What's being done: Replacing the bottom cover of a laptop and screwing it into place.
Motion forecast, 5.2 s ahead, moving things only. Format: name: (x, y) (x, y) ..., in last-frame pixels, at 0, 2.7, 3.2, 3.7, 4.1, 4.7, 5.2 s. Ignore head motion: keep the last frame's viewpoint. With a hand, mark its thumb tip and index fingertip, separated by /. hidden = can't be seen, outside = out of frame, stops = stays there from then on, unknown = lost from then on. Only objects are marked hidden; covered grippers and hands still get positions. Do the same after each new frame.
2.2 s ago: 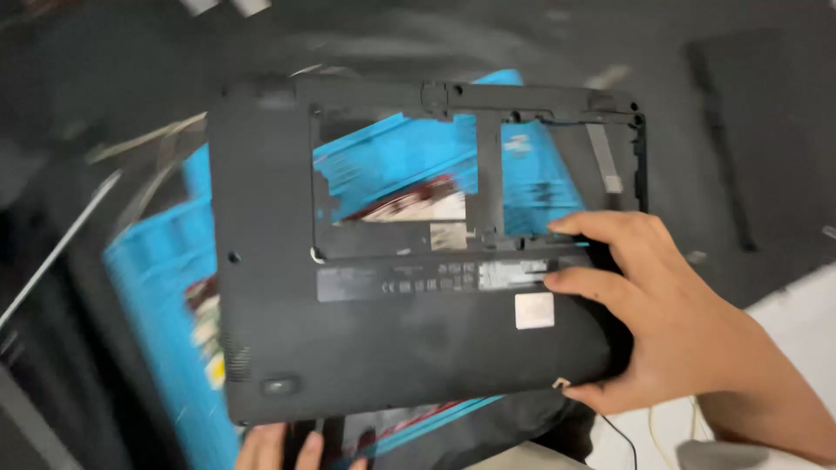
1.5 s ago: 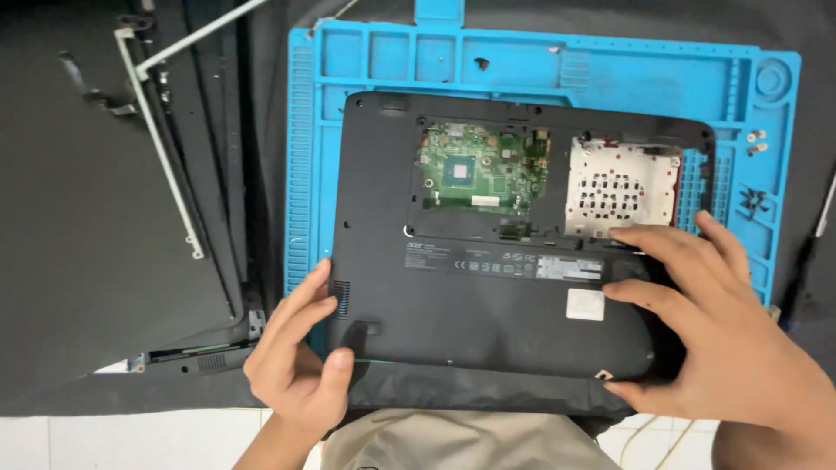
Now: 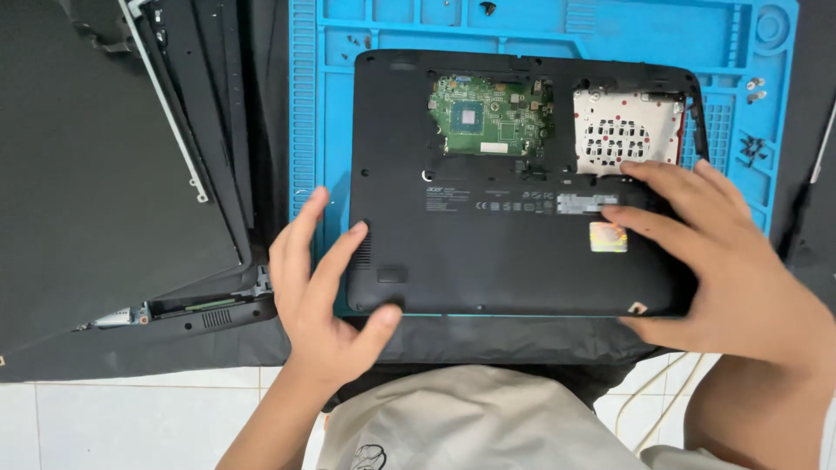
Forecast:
black laptop bottom cover: (522, 187) (532, 163) (522, 188) (517, 185) (518, 183) (516, 179) (517, 176)
left hand: (399, 293)/(359, 225) (396, 293)/(371, 256) (360, 270)/(341, 219) (446, 302)/(388, 208) (442, 300)/(389, 210) (452, 306)/(389, 210) (448, 310)/(382, 213)
right hand: (632, 314)/(612, 212) (695, 316)/(635, 166) (608, 310)/(603, 219) (599, 308)/(586, 214) (620, 304)/(598, 211) (587, 304)/(582, 205) (580, 303)/(568, 209)

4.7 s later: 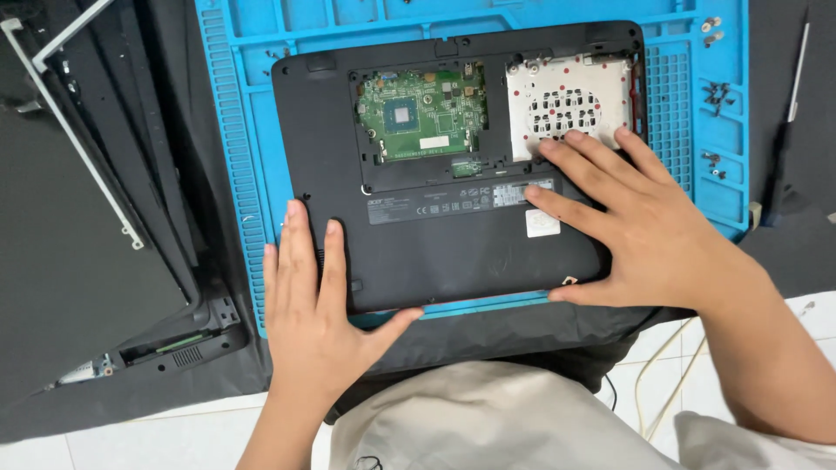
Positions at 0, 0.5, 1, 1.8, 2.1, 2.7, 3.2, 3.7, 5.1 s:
black laptop bottom cover: (460, 172) (460, 169) (455, 168) (461, 191) (464, 196) (460, 199) (466, 196) (471, 206) (436, 218)
red laptop body with motherboard: (464, 167) (464, 167) (464, 167) (464, 167) (464, 167) (464, 167) (465, 185) (478, 198) (471, 191)
left hand: (417, 309)/(332, 223) (414, 313)/(330, 226) (393, 269)/(312, 181) (392, 252)/(318, 158) (392, 253)/(318, 160) (387, 192)/(296, 101) (357, 178)/(275, 102) (276, 147)/(304, 121) (305, 204)/(331, 157)
right hand: (553, 289)/(529, 190) (544, 290)/(514, 196) (508, 243)/(491, 147) (452, 135)/(446, 19) (530, 80)/outside (497, 78)/(500, 15) (385, 119)/(410, 65) (360, 93)/(401, 85) (411, 349)/(391, 306)

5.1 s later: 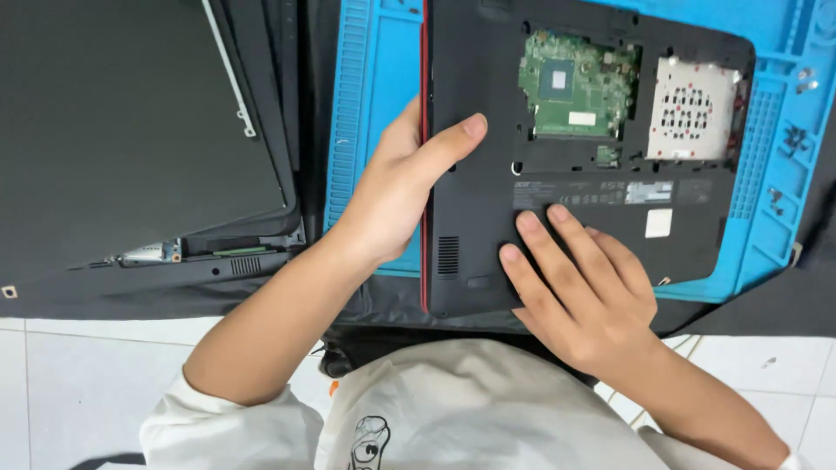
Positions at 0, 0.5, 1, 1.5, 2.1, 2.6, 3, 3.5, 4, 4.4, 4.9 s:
black laptop bottom cover: (594, 163) (685, 187) (715, 227) (683, 151) (669, 158) (640, 148) (635, 136) (597, 135) (589, 136) (576, 151) (583, 149)
red laptop body with motherboard: (601, 157) (675, 184) (707, 213) (679, 133) (707, 146) (660, 134) (648, 119) (612, 119) (614, 120) (600, 131) (594, 128)
left hand: (474, 121)/(485, 92) (460, 137)/(456, 51) (489, 192)/(514, 167) (512, 190)/(563, 178) (537, 180)/(542, 140) (530, 198)/(533, 204) (515, 215)/(549, 190) (502, 237)/(517, 185) (499, 246)/(505, 192) (490, 260)/(505, 196) (483, 261)/(506, 204)
right hand: (514, 292)/(513, 243) (690, 332)/(734, 294) (800, 374)/outside (670, 318)/(645, 258) (758, 231)/(800, 195) (733, 248)/(760, 209) (749, 247)/(768, 202) (759, 244)/(741, 171) (753, 115)/(768, 81) (699, 59)/(742, 51) (772, 34)/(729, 49)

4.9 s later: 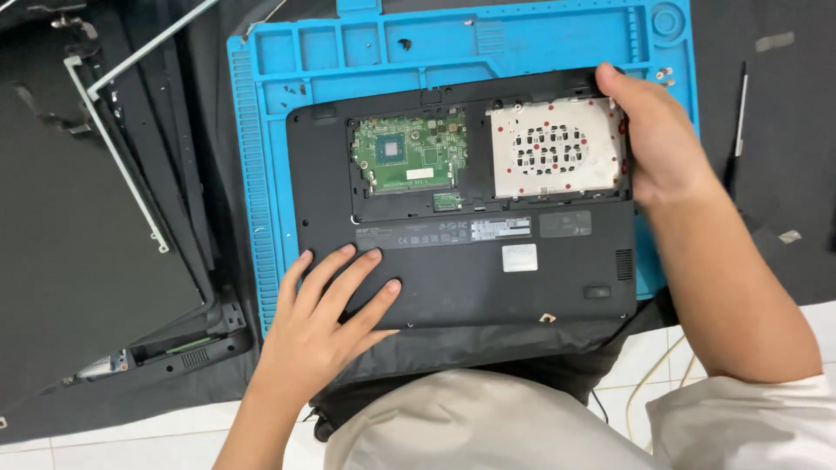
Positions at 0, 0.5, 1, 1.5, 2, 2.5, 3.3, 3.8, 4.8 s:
black laptop bottom cover: (460, 211) (453, 221) (539, 287) (543, 323) (483, 339) (511, 265) (460, 183) (462, 217) (457, 222)
red laptop body with motherboard: (449, 202) (451, 221) (533, 250) (539, 268) (478, 290) (504, 222) (457, 179) (459, 212) (456, 215)
left hand: (391, 332)/(390, 283) (325, 241)/(260, 169) (241, 332)/(232, 245) (282, 370)/(261, 266) (263, 428)/(274, 297) (286, 315)/(297, 229) (309, 187)/(294, 145) (331, 195)/(287, 224) (378, 240)/(363, 199)
right hand: (610, 71)/(582, 86) (667, 98)/(623, 106) outside/(834, 196) (801, 335)/(819, 248) (663, 321)/(740, 227) (695, 246)/(778, 161) (622, 125)/(618, 101) (607, 153)/(635, 184) (687, 176)/(725, 168)

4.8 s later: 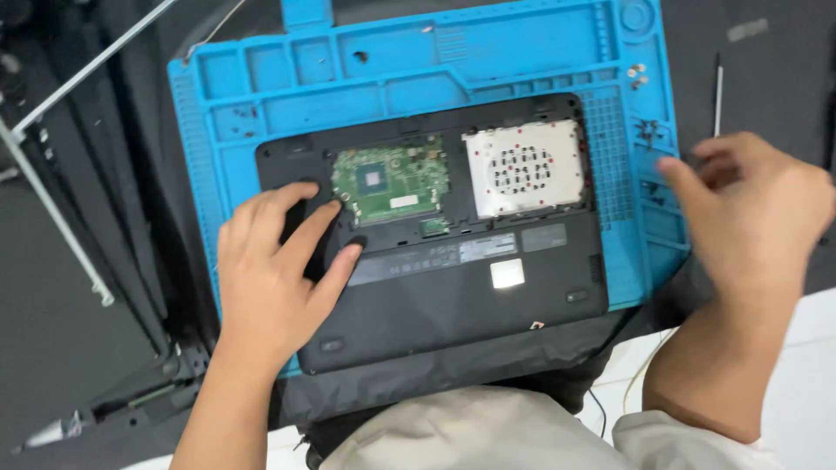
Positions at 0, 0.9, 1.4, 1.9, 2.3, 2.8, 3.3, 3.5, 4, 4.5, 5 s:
black-handled screwdriver: (717, 115) hidden hidden outside outside (414, 60) (446, 71) (435, 69) (420, 73) (363, 99) (342, 112)
small screw: hidden hidden hidden hidden (293, 45) (338, 247) (325, 233) (321, 225) (314, 230) (295, 234) (284, 232)
left hand: (354, 253)/(335, 210) (362, 246)/(341, 195) (359, 251)/(337, 200) (352, 259)/(317, 204) (352, 266)/(313, 204) (311, 234)/(272, 186) (308, 236)/(302, 225) (305, 236)/(301, 222) (306, 232)/(300, 224) (313, 234)/(301, 242) (306, 232)/(291, 254)

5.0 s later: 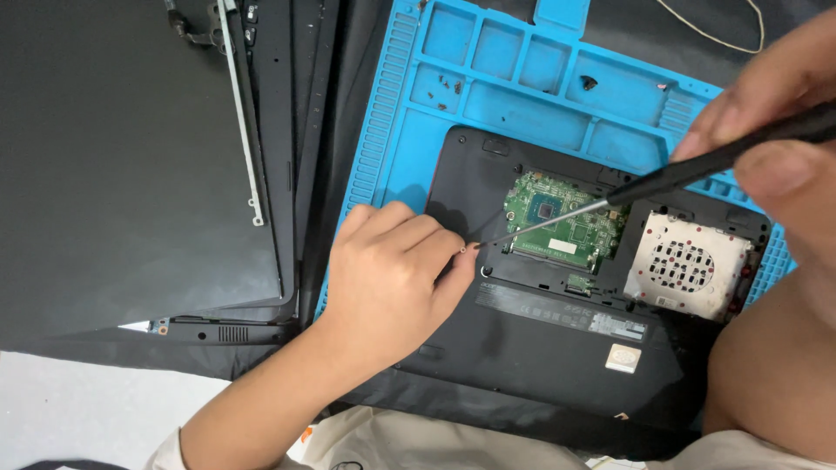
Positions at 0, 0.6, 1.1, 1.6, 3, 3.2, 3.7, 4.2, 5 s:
black-handled screwdriver: (647, 185) (638, 184) (631, 181) (614, 193) (639, 209) (628, 223) (621, 212) (617, 211) (439, 190)
left hand: (471, 250)/(449, 265) (474, 253)/(447, 266) (472, 252)/(446, 265) (467, 248)/(448, 253) (474, 251)/(460, 253) (472, 246)/(461, 248) (474, 246)/(461, 247) (487, 262)/(468, 231) (399, 233)/(399, 226)
right hand: (753, 150)/(752, 147) (726, 149)/(727, 148) (680, 164)/(706, 141) (672, 177)/(760, 19) (698, 201)/(717, 171) (659, 222)/(724, 157) (667, 209)/(751, 132) (655, 209)/(730, 128) outside

